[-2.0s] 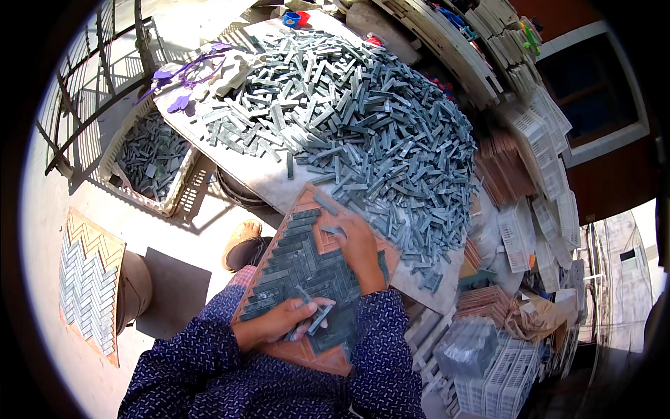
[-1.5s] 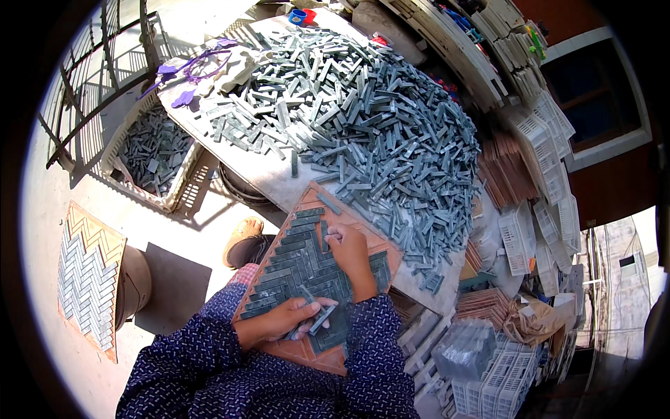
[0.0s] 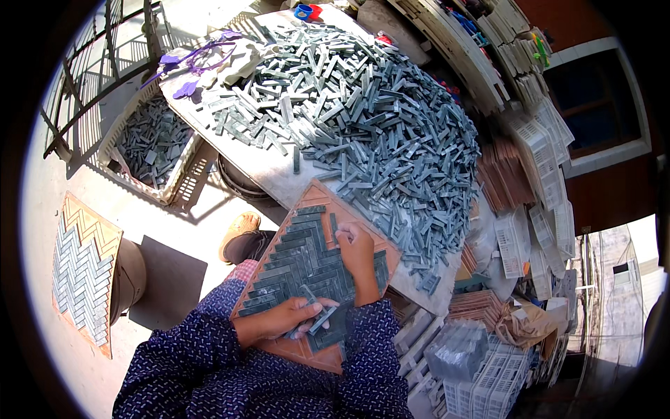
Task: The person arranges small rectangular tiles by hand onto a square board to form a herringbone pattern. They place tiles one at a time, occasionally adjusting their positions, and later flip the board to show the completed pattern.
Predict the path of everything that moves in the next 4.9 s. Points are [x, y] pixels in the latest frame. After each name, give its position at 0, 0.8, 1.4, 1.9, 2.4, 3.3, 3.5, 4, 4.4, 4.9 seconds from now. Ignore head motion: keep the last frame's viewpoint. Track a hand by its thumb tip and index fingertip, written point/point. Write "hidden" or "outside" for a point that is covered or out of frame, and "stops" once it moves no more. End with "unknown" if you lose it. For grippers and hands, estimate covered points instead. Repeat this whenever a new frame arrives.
gray rectangular tile: hidden hidden hidden hidden hidden [358, 249] [342, 238] stops
left hand: [320, 303]/[335, 305] [319, 304]/[333, 306] [313, 298]/[328, 300] [315, 300]/[330, 301] [319, 306]/[332, 308] [319, 321]/[328, 317] [318, 322]/[327, 318] [318, 319]/[326, 316] stops
right hand: [338, 231]/[338, 227] [321, 232]/[325, 233] [317, 214]/[318, 211] [337, 210]/[337, 208] [326, 234]/[329, 232] [353, 238]/[352, 234] [355, 229]/[356, 228] [352, 235]/[354, 232] [352, 232]/[352, 234] [347, 239]/[346, 235]

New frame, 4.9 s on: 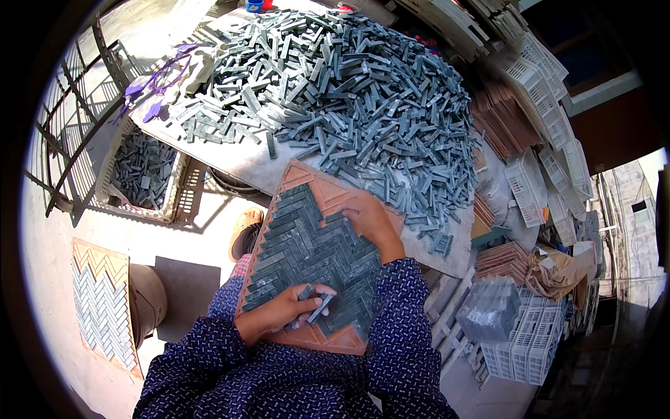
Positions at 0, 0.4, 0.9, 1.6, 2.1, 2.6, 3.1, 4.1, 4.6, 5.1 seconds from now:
small bunch of gray tiles: [315, 303] [315, 303] [295, 283] [292, 283] [292, 284] [292, 284] [294, 285] [292, 290] [294, 293] [288, 290]
gray rectangular tile: hidden hidden hidden [359, 213] [352, 212] [348, 208] [345, 211] hidden hidden hidden
left hand: [323, 300]/[333, 294] [322, 300]/[333, 294] [306, 275]/[307, 264] [301, 271]/[303, 272] [302, 275]/[304, 276] [304, 276]/[305, 277] [301, 274]/[306, 276] [290, 263]/[302, 268] [290, 263]/[303, 269] [283, 260]/[297, 264]
right hand: [344, 213]/[342, 209] [345, 213]/[344, 206] [333, 250]/[339, 246] [347, 212]/[354, 208] [347, 210]/[347, 204] [342, 209]/[345, 212] [339, 213]/[343, 207] [323, 226]/[326, 223] [330, 211]/[331, 207] [330, 210]/[334, 205]

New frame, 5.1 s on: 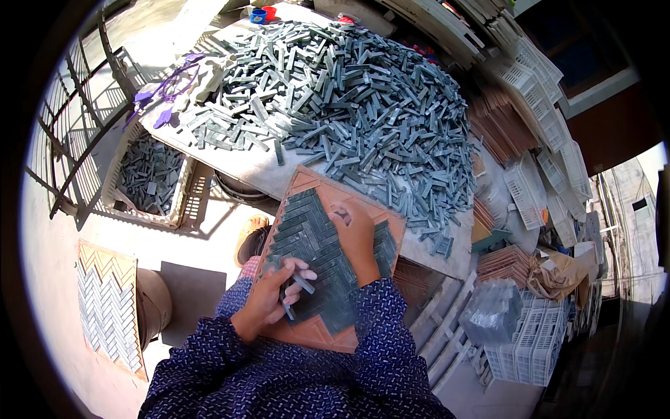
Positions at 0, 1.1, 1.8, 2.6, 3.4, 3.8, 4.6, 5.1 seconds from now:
small bunch of gray tiles: [294, 290] [282, 291] [283, 293] [284, 293] [284, 294] [289, 296] [301, 279] [351, 250]
gray rectangular tile: hidden [364, 217] [348, 217] [350, 218] hidden hidden hidden hidden
left hand: [289, 261]/[302, 265] [279, 257]/[294, 254] [281, 261]/[295, 258] [282, 261]/[294, 260] [281, 262]/[294, 262] [287, 263]/[300, 264] [305, 274]/[308, 260] [289, 278]/[286, 238]
right hand: [333, 214]/[336, 210] [370, 226]/[373, 218] [350, 222]/[353, 218] [353, 226]/[353, 220] [375, 220]/[379, 217] [373, 220]/[383, 216] [308, 284]/[300, 273] [359, 238]/[346, 240]

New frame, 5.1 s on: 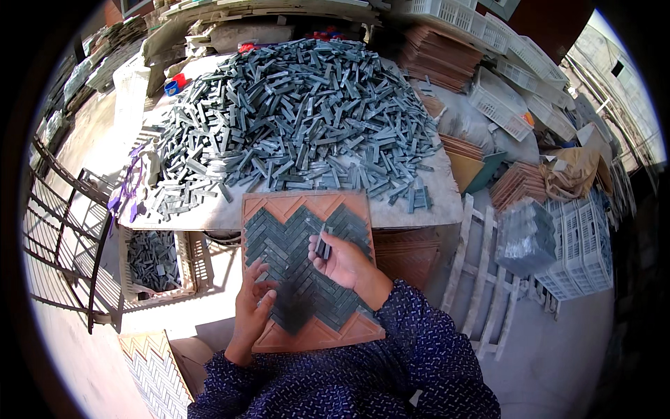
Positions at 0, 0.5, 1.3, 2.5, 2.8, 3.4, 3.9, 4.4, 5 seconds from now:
left hand: [274, 294]/[258, 260] [228, 302]/[224, 288] [227, 300]/[227, 290] [271, 335]/[261, 307] [268, 332]/[260, 314] [261, 309]/[256, 300] [257, 302]/[253, 296] [258, 289]/[253, 282] [253, 273]/[249, 267]
right hand: [324, 231]/[313, 239] [326, 188]/[326, 178] [336, 241]/[347, 204] [358, 283]/[358, 267] stops

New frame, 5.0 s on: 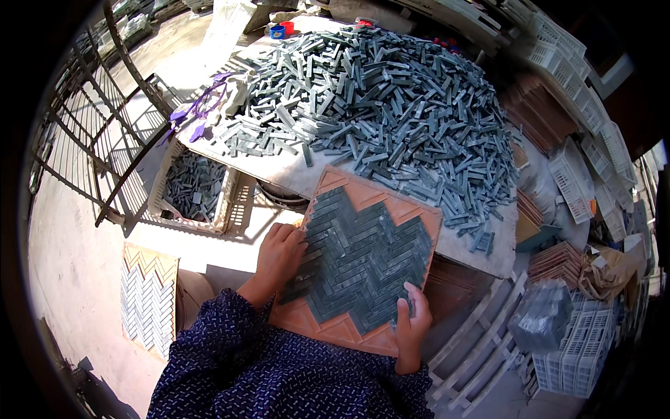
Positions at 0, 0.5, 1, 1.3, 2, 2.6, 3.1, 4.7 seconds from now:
left hand: [304, 245]/[303, 238] [305, 245]/[304, 237] [313, 224]/[312, 213] [313, 226]/[311, 215] [324, 204]/[323, 197] [288, 245]/[287, 238] [288, 304]/[284, 290] [292, 281]/[292, 272]

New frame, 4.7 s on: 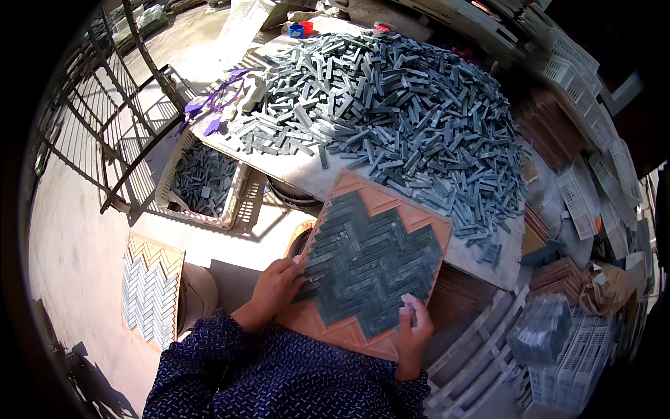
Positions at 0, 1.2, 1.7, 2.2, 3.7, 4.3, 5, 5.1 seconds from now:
left hand: [301, 281]/[301, 273] [315, 243]/[314, 234] [316, 241]/[315, 232] [324, 230]/[323, 218] [322, 216]/[333, 193] [307, 226]/[311, 208] [273, 242]/[275, 234] [283, 241]/[286, 232]
right hand: [402, 308]/[407, 297] [406, 310]/[412, 299] [404, 309]/[410, 298] [404, 309]/[410, 298] [404, 310]/[410, 299] [420, 308]/[424, 298] stops

